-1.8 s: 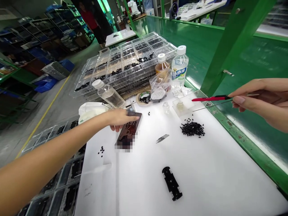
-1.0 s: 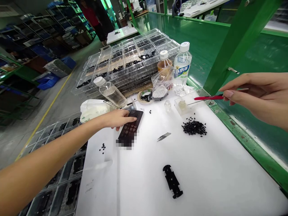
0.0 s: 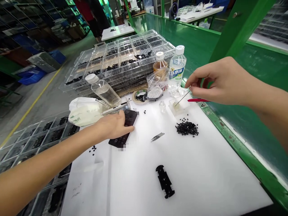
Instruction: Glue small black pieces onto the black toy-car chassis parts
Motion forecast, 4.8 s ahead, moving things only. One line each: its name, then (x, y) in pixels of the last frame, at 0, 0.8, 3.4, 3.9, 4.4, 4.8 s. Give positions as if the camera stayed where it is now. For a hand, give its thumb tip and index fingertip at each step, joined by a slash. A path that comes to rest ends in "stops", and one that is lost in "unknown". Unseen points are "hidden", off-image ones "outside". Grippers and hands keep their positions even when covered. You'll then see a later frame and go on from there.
black toy-car chassis: hidden hidden outside outside outside (125, 170)
black toy-car chassis: hidden hidden hidden hidden outside (134, 150)
small white glue bottle: (98, 163) (98, 163) (98, 163) (98, 163) (93, 164) (192, 163)
thin metal needle tool with dark knob: (184, 97) (183, 93) hidden (176, 105) stops
left hand: (134, 126)/(124, 121) (133, 126)/(122, 123) outside unknown

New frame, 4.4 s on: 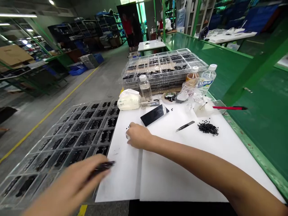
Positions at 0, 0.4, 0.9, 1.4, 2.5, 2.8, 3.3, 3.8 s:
black toy-car chassis: (100, 169) (156, 143) (194, 154) (195, 158) (194, 160) stops
black toy-car chassis: (107, 164) (161, 133) stops
small white glue bottle: (128, 136) (213, 144) (227, 144) (224, 139) (222, 145) (219, 143) (219, 144) (214, 118)
left hand: (103, 171)/(112, 164) (145, 141)/(156, 138) (189, 158)/(195, 151) (199, 167)/(192, 161) (192, 171)/(195, 162) (194, 177)/(195, 170) (191, 171)/(194, 162) (192, 170)/(193, 165)
right hand: (126, 142)/(128, 137) (207, 149)/(204, 146) (213, 141)/(209, 137) (219, 136)/(208, 137) (210, 142)/(208, 147) (207, 139)/(207, 146) (210, 142)/(207, 146) (206, 119)/(205, 111)

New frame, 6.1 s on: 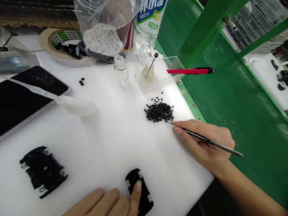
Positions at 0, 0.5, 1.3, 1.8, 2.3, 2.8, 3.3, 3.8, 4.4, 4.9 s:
metal tweezers: (205, 139) (220, 164) outside outside outside outside outside outside (212, 201) (216, 212)
right hand: (179, 131)/(174, 126) (178, 153)/(173, 148) (154, 200)/(148, 202) (156, 202)/(145, 207) (161, 206)/(153, 205) (159, 206)/(148, 207) (169, 205)/(161, 209) (168, 205)/(154, 207) (175, 185)/(169, 184) (176, 189)/(169, 192)

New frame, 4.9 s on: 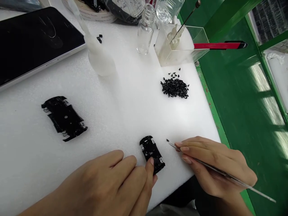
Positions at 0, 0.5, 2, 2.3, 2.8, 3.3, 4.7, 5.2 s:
metal tweezers: (220, 172) (216, 175) (184, 171) (184, 171) (187, 167) (198, 145) (159, 97) (159, 97)
thin metal needle tool with dark knob: (184, 23) (184, 23) (184, 23) (184, 23) (184, 23) (184, 23) hidden (185, 140)
left hand: (143, 181)/(154, 173) (143, 180)/(153, 174) (153, 191)/(150, 186) (144, 185)/(143, 186) (146, 183)/(147, 181) (148, 184)/(156, 169) (156, 181)/(154, 169) unknown
right hand: (184, 154)/(182, 151) (183, 152)/(181, 149) (166, 149)/(160, 145) (165, 151)/(160, 148) (165, 149)/(157, 141) (181, 138)/(177, 128) unknown

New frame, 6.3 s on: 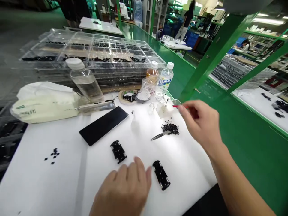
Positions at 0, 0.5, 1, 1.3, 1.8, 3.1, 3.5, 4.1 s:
black toy-car chassis: (161, 175) hidden hidden hidden (219, 165) hidden hidden hidden
black toy-car chassis: (118, 152) (149, 165) (164, 179) (165, 182) (167, 180) (168, 184) (166, 182) (169, 187)
small white glue bottle: (135, 125) (135, 125) (135, 125) (135, 125) (197, 159) (190, 153) (192, 153) (109, 146)
left hand: (146, 170)/(139, 163) (154, 184)/(153, 173) (167, 195)/(165, 180) (165, 196)/(165, 181) (170, 198)/(169, 177) (170, 198)/(167, 177) (169, 198)/(168, 178) (168, 199)/(165, 181)

